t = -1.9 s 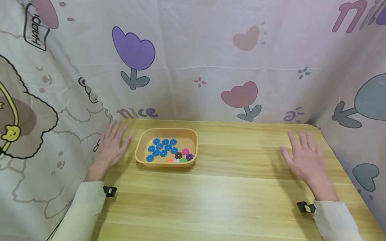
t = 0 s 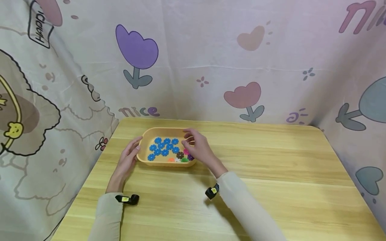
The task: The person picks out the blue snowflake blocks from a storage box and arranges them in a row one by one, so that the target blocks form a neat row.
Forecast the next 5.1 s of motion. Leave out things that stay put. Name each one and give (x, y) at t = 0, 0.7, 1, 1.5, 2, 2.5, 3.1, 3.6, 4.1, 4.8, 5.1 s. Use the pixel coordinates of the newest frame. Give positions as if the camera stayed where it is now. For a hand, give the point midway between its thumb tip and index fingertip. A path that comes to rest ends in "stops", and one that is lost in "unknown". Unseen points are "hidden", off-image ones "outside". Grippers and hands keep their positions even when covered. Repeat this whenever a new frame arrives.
blue snowflake block: (176, 150) (175, 150) (174, 150) (173, 151) (173, 144) (187, 140) (206, 140) (212, 143) stops
right hand: (178, 137) (170, 148) (170, 151) (170, 150) (170, 142) (183, 137) (203, 141) (209, 144) stops

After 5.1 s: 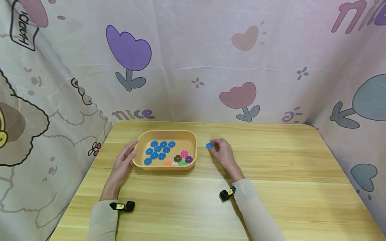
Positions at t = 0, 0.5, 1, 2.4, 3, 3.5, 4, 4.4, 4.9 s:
blue snowflake block: (172, 144) (172, 144) (172, 144) (172, 144) (172, 147) (172, 148) (169, 144) (173, 143) (182, 144)
right hand: (206, 146) (207, 143) (195, 140) (166, 145) (165, 150) (165, 150) (163, 145) (167, 143) (176, 144)

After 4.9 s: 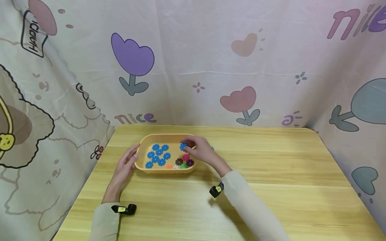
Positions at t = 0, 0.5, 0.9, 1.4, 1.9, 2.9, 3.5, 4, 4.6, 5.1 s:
blue snowflake block: (183, 147) (197, 144) (204, 142) (215, 142) (218, 146) stops
right hand: (177, 147) (191, 145) (200, 145) (212, 143) (215, 148) (215, 150) (214, 150) (215, 149) (216, 148) (207, 142)

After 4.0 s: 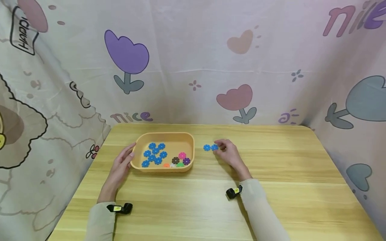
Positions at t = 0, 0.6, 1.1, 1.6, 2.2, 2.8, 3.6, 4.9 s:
blue snowflake block: (163, 155) (163, 155) (163, 155) (163, 155) (163, 155) (163, 155) (164, 155) (171, 145)
right hand: (211, 148) (212, 147) (203, 141) (184, 142) (163, 147) (158, 154) (158, 156) (166, 145)

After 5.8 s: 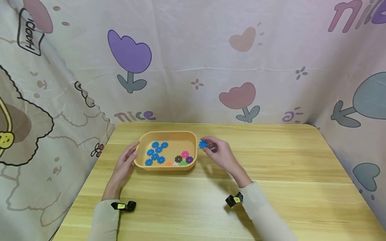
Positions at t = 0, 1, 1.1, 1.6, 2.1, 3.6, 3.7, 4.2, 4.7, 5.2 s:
blue snowflake block: (203, 144) (225, 144) (226, 145) (226, 146) (225, 147) hidden hidden (225, 147) stops
right hand: (198, 145) (222, 145) (223, 146) (222, 147) (222, 148) (201, 139) (196, 139) (174, 143) (161, 150) (157, 157)

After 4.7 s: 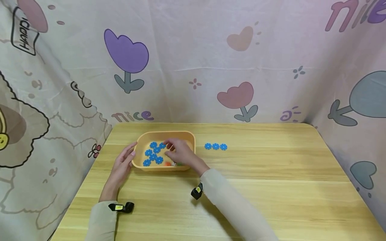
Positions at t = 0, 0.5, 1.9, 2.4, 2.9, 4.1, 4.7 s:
blue snowflake block: (159, 160) (159, 160) (164, 150) (171, 149) (183, 147) (225, 141) (233, 144)
right hand: (159, 150) (155, 157) (158, 149) (165, 149) (177, 148) (222, 142) (230, 145)

